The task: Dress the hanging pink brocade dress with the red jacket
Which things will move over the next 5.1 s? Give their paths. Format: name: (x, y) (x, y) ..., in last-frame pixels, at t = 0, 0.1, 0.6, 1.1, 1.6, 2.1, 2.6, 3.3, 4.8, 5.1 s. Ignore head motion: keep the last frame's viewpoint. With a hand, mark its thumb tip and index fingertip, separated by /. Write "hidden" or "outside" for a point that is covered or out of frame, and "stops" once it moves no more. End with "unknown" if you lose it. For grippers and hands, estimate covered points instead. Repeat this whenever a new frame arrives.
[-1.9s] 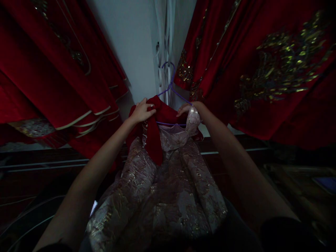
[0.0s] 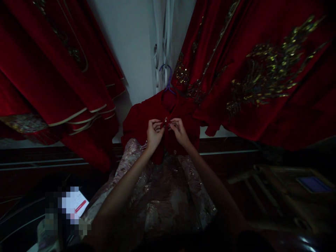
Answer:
left hand: (165, 126)/(161, 121) (165, 127)/(162, 124) (165, 130)/(165, 123) (164, 129)/(163, 124) (168, 127)/(168, 125) (168, 126)/(169, 125) (167, 127)/(171, 126) (163, 131)/(166, 130) (155, 134)/(155, 130) (154, 135)/(154, 132)
right hand: (171, 125)/(172, 122) (171, 126)/(172, 122) (169, 124)/(170, 122) (171, 124)/(172, 122) (171, 123)/(171, 122) (171, 125)/(171, 119) (166, 135)/(173, 117) (188, 134)/(190, 132) (158, 132)/(158, 128) (158, 132)/(157, 128)

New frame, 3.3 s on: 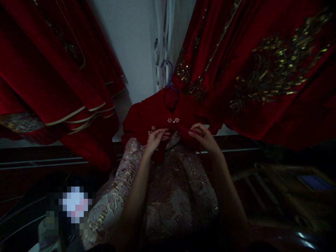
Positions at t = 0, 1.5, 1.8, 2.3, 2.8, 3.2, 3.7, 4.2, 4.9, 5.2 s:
left hand: (165, 130)/(168, 129) (156, 133)/(156, 129) (155, 134)/(155, 131) (158, 146)/(160, 141) (156, 149)/(159, 147) (157, 150)/(158, 149) (157, 147)/(158, 147) (158, 149)/(159, 149) (159, 148)/(162, 149) (155, 148)/(158, 144)
right hand: (191, 133)/(192, 131) (159, 131)/(158, 127) (159, 131)/(158, 127) (173, 138)/(172, 136) (169, 149)/(169, 142) (163, 150)/(164, 147) (163, 147)/(164, 145) (163, 146)/(163, 144) (165, 147)/(165, 144) (175, 137)/(175, 134)

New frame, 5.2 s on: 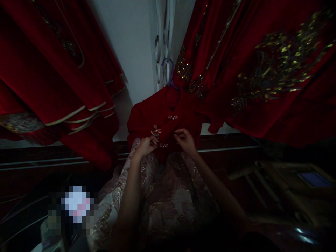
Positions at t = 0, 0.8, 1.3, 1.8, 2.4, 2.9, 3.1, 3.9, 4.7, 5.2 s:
red jacket: (165, 123) (165, 124) (165, 124) (165, 124) (165, 125) (166, 124) (166, 124) (169, 127) stops
left hand: (156, 147)/(159, 143) (165, 148)/(164, 147) (162, 147)/(162, 147) (164, 147)/(161, 146) (161, 136)/(159, 132) (157, 130)/(158, 128) (157, 130)/(157, 129) (175, 117)/(173, 115) (175, 119)/(174, 116) (174, 117)/(179, 117)
right hand: (176, 136)/(176, 133) (168, 147)/(169, 144) (167, 146)/(167, 144) (167, 146)/(166, 144) (169, 148)/(168, 147) (172, 150)/(170, 148) (171, 150)/(169, 148) (173, 151)/(171, 149) (169, 151)/(168, 148) (171, 144)/(170, 143)

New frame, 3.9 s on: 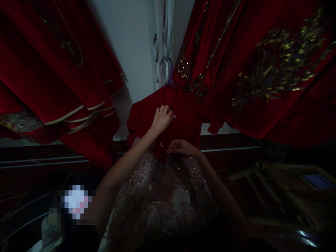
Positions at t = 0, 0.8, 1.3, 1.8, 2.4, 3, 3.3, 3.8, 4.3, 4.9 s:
red jacket: (167, 127) (168, 127) (169, 127) (166, 127) (159, 104) (157, 108) (135, 138) (143, 142) stops
purple hanger: (170, 82) (170, 82) (170, 82) (170, 82) (170, 82) (170, 82) (170, 82) (170, 82) (170, 82) (169, 101)
left hand: (174, 117)/(172, 115) (174, 119)/(173, 116) (173, 117)/(178, 117) (165, 118)/(163, 122) (153, 108)/(150, 109) (141, 108)/(142, 108) (139, 111)/(142, 109) (138, 110)/(140, 106) (143, 133)/(142, 131) (176, 131)/(176, 129)
right hand: (171, 151)/(169, 149) (168, 151)/(167, 148) (169, 145)/(169, 143) (167, 104)/(176, 99) (197, 102)/(197, 98) (191, 93)/(197, 96) (196, 107)/(196, 109) (204, 101)/(202, 100) (204, 129)/(204, 127) (210, 121)/(209, 121)

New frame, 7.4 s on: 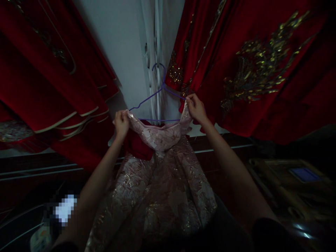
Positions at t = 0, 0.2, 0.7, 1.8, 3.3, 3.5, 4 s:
red jacket: (138, 145) (138, 145) (138, 145) hidden (143, 123) (146, 124) (152, 123)
left hand: (125, 112)/(128, 112) (121, 117)/(123, 118) (131, 108)/(133, 109) unknown
right hand: (188, 98)/(186, 100) (188, 98)/(186, 100) (187, 98)/(186, 101) (186, 100)/(185, 102) (166, 110)/(168, 106) (176, 96)/(177, 94) (207, 103)/(207, 99)

